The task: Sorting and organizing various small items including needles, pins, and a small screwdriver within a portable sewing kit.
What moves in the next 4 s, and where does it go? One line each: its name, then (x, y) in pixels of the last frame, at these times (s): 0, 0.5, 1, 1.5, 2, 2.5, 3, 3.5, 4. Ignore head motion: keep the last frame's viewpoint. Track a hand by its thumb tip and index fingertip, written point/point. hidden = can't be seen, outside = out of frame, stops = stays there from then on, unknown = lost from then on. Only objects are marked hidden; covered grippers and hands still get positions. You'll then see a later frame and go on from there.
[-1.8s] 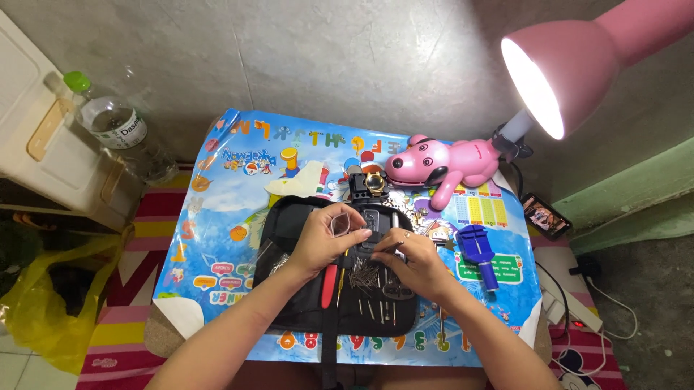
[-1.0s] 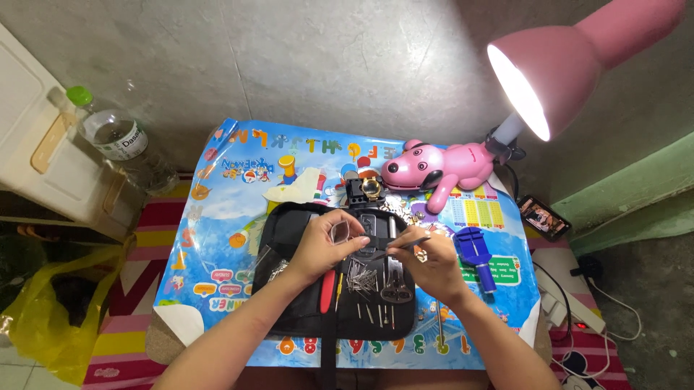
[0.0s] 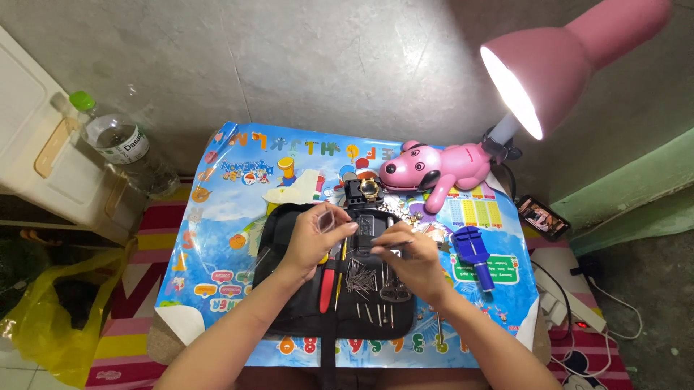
small clear plastic bag: (325, 222) (329, 224) (331, 224) (334, 228) (344, 238) (329, 225) (331, 226) stops
metal tweezers: (386, 246) (381, 248) (384, 244) (397, 239) (406, 227) (383, 240) (384, 237) (383, 238) (398, 234)
left hand: (358, 228)/(350, 221) (362, 233)/(354, 225) (361, 234)/(353, 226) (362, 238)/(356, 230) (368, 253)/(365, 242) (359, 233)/(353, 225) (361, 235)/(353, 226) stops
right hand: (372, 246)/(373, 244) (370, 247)/(370, 244) (373, 247)/(372, 245) (386, 243)/(384, 243) (404, 227)/(401, 225) (374, 249)/(374, 241) (374, 244)/(374, 238) (371, 246)/(371, 241) (393, 234)/(392, 234)

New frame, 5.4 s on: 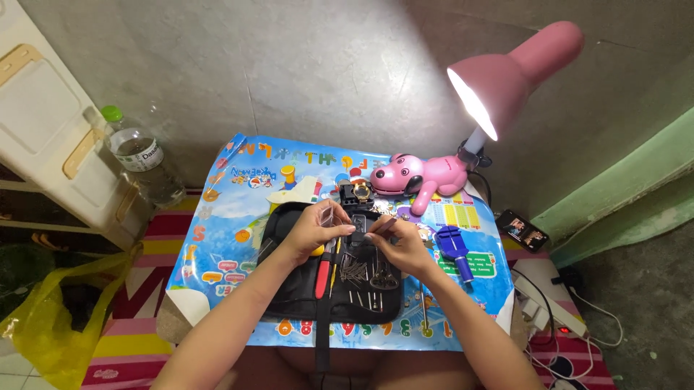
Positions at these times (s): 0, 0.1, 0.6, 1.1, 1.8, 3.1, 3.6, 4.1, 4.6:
small clear plastic bag: (327, 217) (326, 217) (328, 218) (338, 228) (324, 215) (338, 228) (319, 207) (322, 210) (318, 203)
metal tweezers: (375, 232) (374, 232) (386, 225) (390, 219) (363, 238) (404, 209) (380, 224) (356, 235) (332, 217)
left hand: (353, 233)/(343, 220) (353, 233)/(340, 220) (356, 234)/(342, 223) (355, 245)/(353, 234) (346, 224)/(341, 220) (354, 241)/(353, 233) (347, 217)/(339, 214) (348, 219)/(342, 214) (345, 207)/(340, 206)
right hand: (367, 235)/(368, 234) (366, 237)/(366, 235) (376, 227)/(378, 230) (393, 213)/(390, 216) (355, 238)/(354, 237) (405, 203)/(402, 208) (369, 226)/(368, 226) (347, 235)/(347, 235) (325, 224)/(331, 226)

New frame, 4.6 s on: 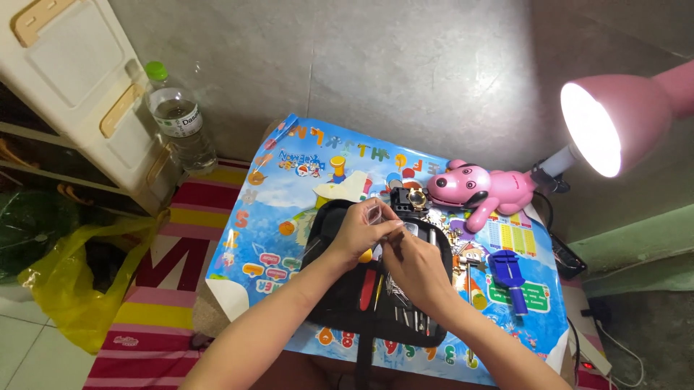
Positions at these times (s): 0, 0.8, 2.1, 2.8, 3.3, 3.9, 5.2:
small clear plastic bag: (372, 214) (393, 235) (385, 241) (397, 255) (389, 247) (381, 235) (384, 235)
metal tweezers: (393, 237) (455, 231) (455, 275) (466, 264) (470, 258) (454, 260) (452, 258)
left hand: (401, 225)/(396, 222) (410, 254)/(406, 244) (403, 257)/(404, 250) (412, 275)/(412, 267) (408, 272)/(407, 263) (400, 252)/(399, 245) (410, 251)/(404, 245)
right hand: (384, 243)/(390, 247) (447, 224)/(447, 224) (441, 274)/(446, 280) (460, 263)/(456, 262) (473, 252)/(466, 251) (458, 258)/(458, 254) (442, 262)/(442, 254)

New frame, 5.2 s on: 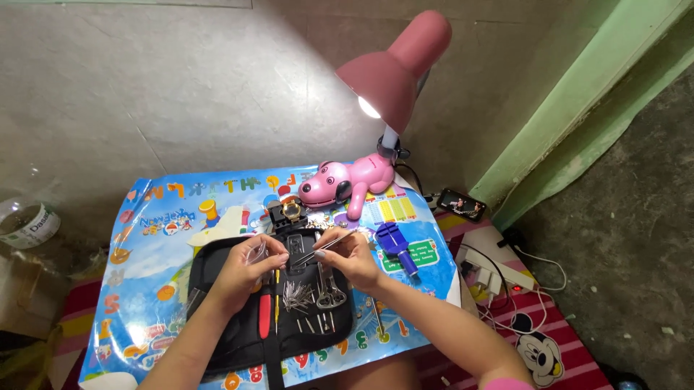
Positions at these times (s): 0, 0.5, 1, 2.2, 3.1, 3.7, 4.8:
small clear plastic bag: (257, 253) (255, 252) (255, 253) (261, 257) (282, 272) (300, 280) (297, 269)
metal tweezers: (323, 247) (325, 252) (323, 256) (338, 244) (334, 257) (331, 268) (333, 259)
left hand: (287, 258)/(281, 253) (288, 257)/(281, 252) (288, 258)/(282, 253) (291, 264)/(286, 258) (297, 279)/(299, 273) (313, 288)/(311, 264) (314, 286)/(309, 249)
right hand: (314, 254)/(315, 247) (314, 263)/(313, 257) (312, 265)/(312, 259) (328, 245)/(329, 243) (319, 258)/(319, 259) (310, 272)/(310, 267) (315, 265)/(315, 259)

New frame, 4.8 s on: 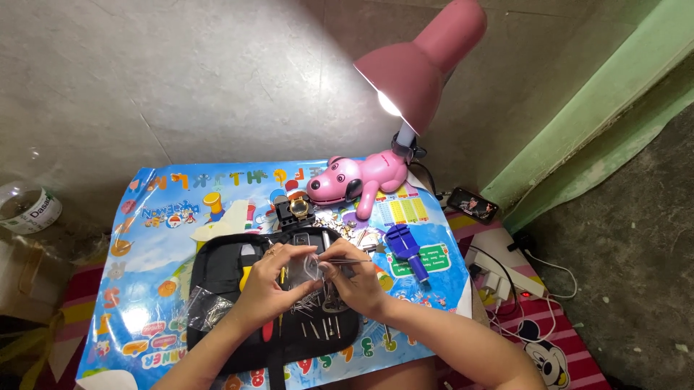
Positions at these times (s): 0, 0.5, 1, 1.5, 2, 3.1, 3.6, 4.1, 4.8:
metal tweezers: (340, 262) (342, 262) (341, 263) (339, 257) (335, 261) (331, 265) (336, 256) (325, 258) (325, 255)
left hand: (319, 288)/(315, 250) (320, 292)/(319, 253) (319, 288)/(316, 248) (313, 281)/(306, 239) (297, 263)/(298, 254) (296, 266)/(295, 236) (311, 279)/(314, 260) (312, 272)/(309, 252) (311, 276)/(310, 258)

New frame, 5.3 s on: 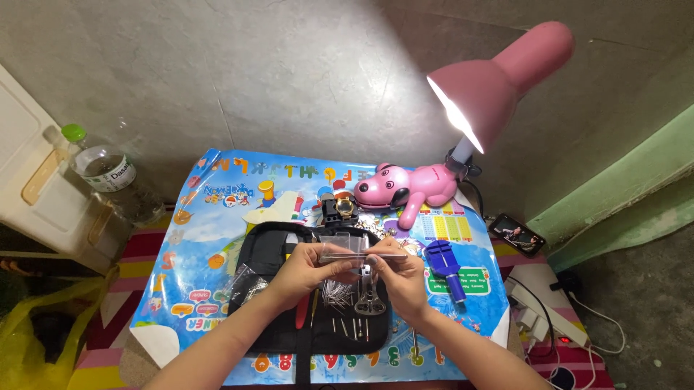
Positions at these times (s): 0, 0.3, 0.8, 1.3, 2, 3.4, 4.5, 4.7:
small clear plastic bag: (342, 252) (343, 250) (344, 256) (345, 256) (343, 256) (309, 234) (330, 246) (337, 251)
metal tweezers: (368, 256) (369, 254) (372, 255) (376, 254) (378, 253) (364, 265) (399, 243) (403, 241)
left hand: (351, 266)/(355, 256) (349, 268)/(357, 254) (353, 273)/(360, 264) (356, 274)/(362, 263) (355, 274)/(360, 261) (298, 218)/(317, 219) (319, 237)/(335, 238) (324, 243)/(341, 243)
right hand: (369, 255)/(363, 250) (371, 259)/(366, 253) (373, 259)/(368, 255) (376, 259)/(370, 251) (375, 259)/(370, 248) (352, 271)/(352, 267) (405, 245)/(407, 242) (407, 243)/(410, 241)

